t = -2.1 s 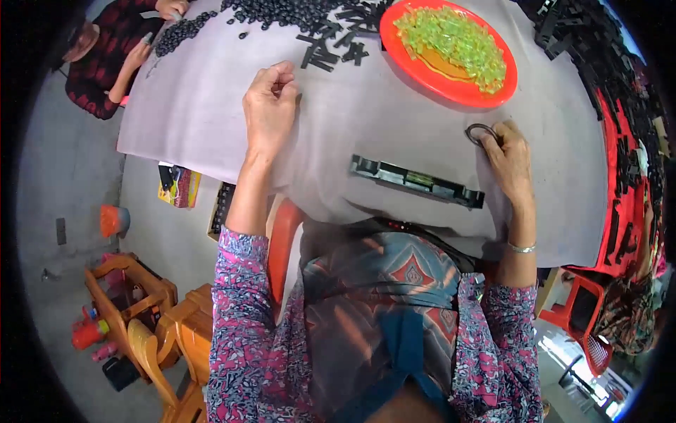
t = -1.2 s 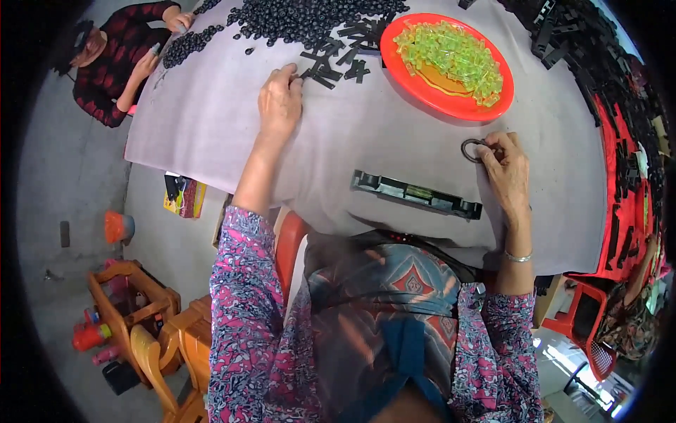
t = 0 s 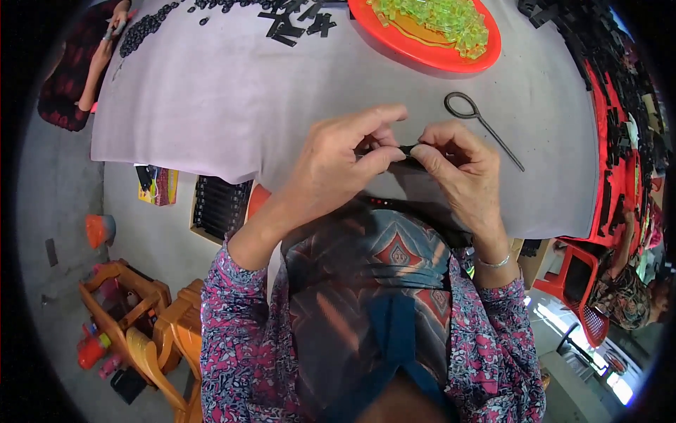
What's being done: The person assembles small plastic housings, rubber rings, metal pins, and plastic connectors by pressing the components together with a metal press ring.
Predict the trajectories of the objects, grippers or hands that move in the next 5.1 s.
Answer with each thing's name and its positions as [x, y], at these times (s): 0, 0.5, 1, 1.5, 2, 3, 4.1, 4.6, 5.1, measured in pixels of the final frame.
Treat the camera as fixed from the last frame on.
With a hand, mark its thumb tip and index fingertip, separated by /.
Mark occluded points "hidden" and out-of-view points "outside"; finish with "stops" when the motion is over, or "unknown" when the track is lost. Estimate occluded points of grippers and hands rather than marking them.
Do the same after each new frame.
small flat black strip: [408, 150] [411, 154] [400, 160] [394, 161] [400, 162] [398, 160] [400, 158] [398, 158] hidden
left hand: [392, 153]/[402, 115] [375, 167]/[381, 138] [383, 175]/[383, 147] [378, 175]/[378, 143] [371, 176]/[377, 147] [371, 174]/[378, 146] [374, 174]/[380, 152] [370, 175]/[386, 163] [371, 178]/[387, 165]
right hand: [416, 149]/[422, 144] [432, 156]/[433, 159] [419, 155]/[422, 158] [417, 155]/[422, 158] [422, 155]/[426, 156] [418, 157]/[425, 156] [420, 157]/[427, 154] [419, 153]/[430, 148] [428, 160]/[432, 151]

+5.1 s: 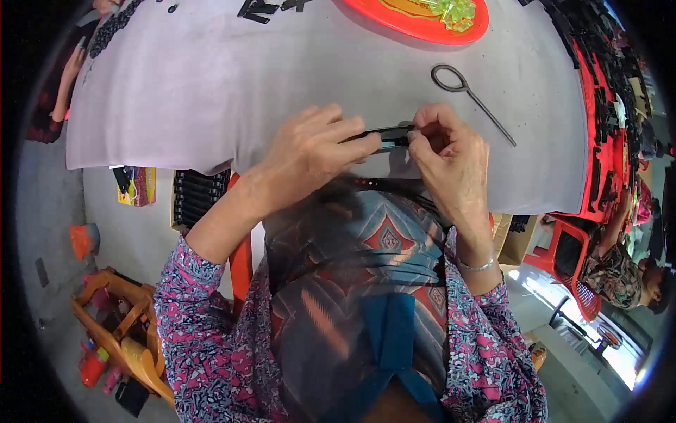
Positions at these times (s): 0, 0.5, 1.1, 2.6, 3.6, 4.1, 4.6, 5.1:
metal rod with ring handle: [474, 98] [474, 98] [474, 98] [474, 98] [467, 91] [456, 86] [469, 88] [507, 89]
left hand: [357, 157]/[374, 142] [358, 157]/[372, 143] [360, 158]/[374, 142] [358, 156]/[366, 138] [380, 151]/[388, 140] stops
right hand: [417, 136]/[422, 127] [413, 148]/[421, 128] [399, 124]/[395, 117] [386, 120]/[387, 114] [446, 93]/[463, 80] [446, 91]/[457, 94] [460, 91]/[467, 94] [500, 80]/[495, 77]

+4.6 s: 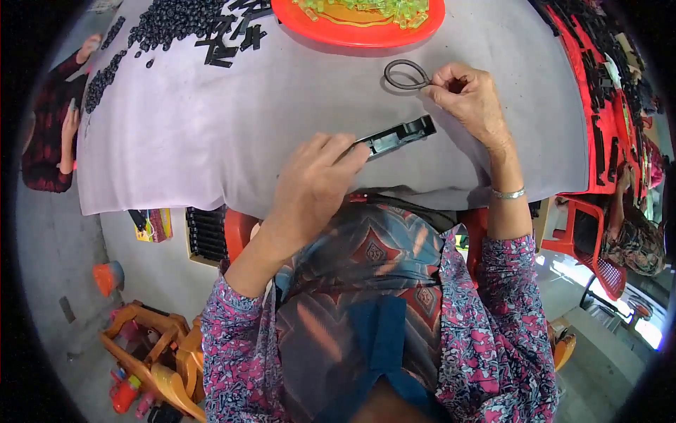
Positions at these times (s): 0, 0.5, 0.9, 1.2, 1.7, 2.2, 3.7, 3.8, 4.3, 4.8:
metal rod with ring handle: [435, 85] [466, 77] [484, 91] [450, 99] [400, 117] [359, 123] [458, 104] [455, 103] stops
right hand: [428, 90]/[437, 91] [459, 69]/[454, 68] [512, 45]/[487, 87] [488, 47]/[446, 100] [372, 100]/[349, 117] [316, 117]/[318, 125] [497, 64]/[454, 101] [494, 63]/[451, 99] [490, 58]/[453, 91] [487, 59]/[455, 96]

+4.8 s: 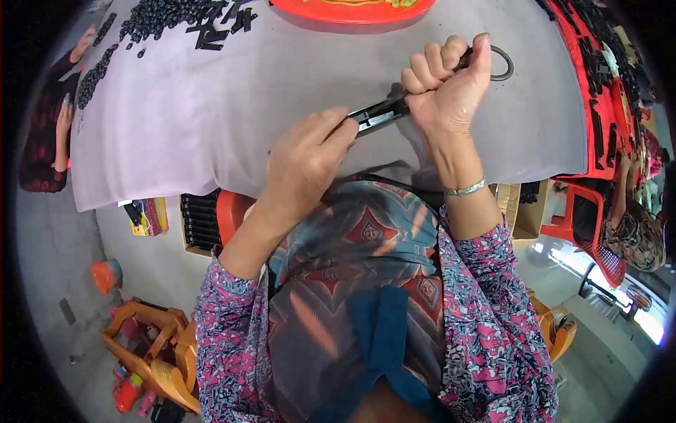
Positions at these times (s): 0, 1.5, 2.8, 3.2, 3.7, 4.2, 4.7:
metal rod with ring handle: [449, 74] [453, 65] [374, 80] [374, 97] [446, 64] [419, 71] [400, 85]
left hand: [343, 142]/[349, 128] [344, 143]/[355, 121] [348, 149]/[356, 131] [346, 147]/[359, 126] [346, 144]/[358, 119] stops
right hand: [485, 34]/[453, 69] [495, 28]/[454, 67] [317, 74]/[314, 82] [323, 71]/[331, 96] [492, 26]/[443, 68] [451, 28]/[412, 80] [361, 62]/[357, 87]

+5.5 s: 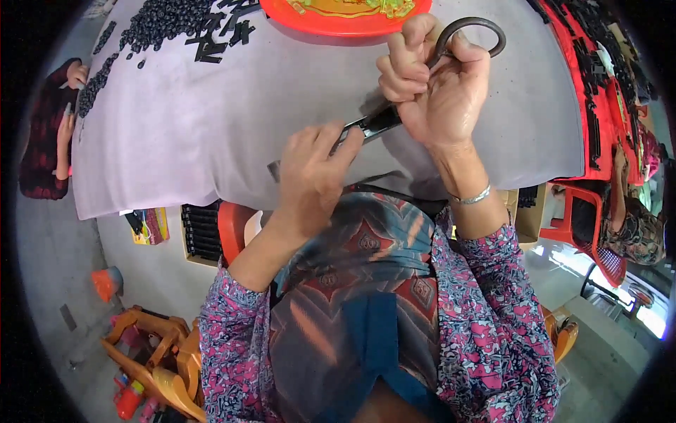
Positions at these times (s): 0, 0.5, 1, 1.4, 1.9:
metal rod with ring handle: [430, 63] [414, 71] [414, 71] [388, 90] [379, 93]
right hand: [461, 34]/[416, 43] [436, 29]/[403, 64] [430, 25]/[415, 70] [390, 49]/[390, 96] [374, 56]/[384, 98]

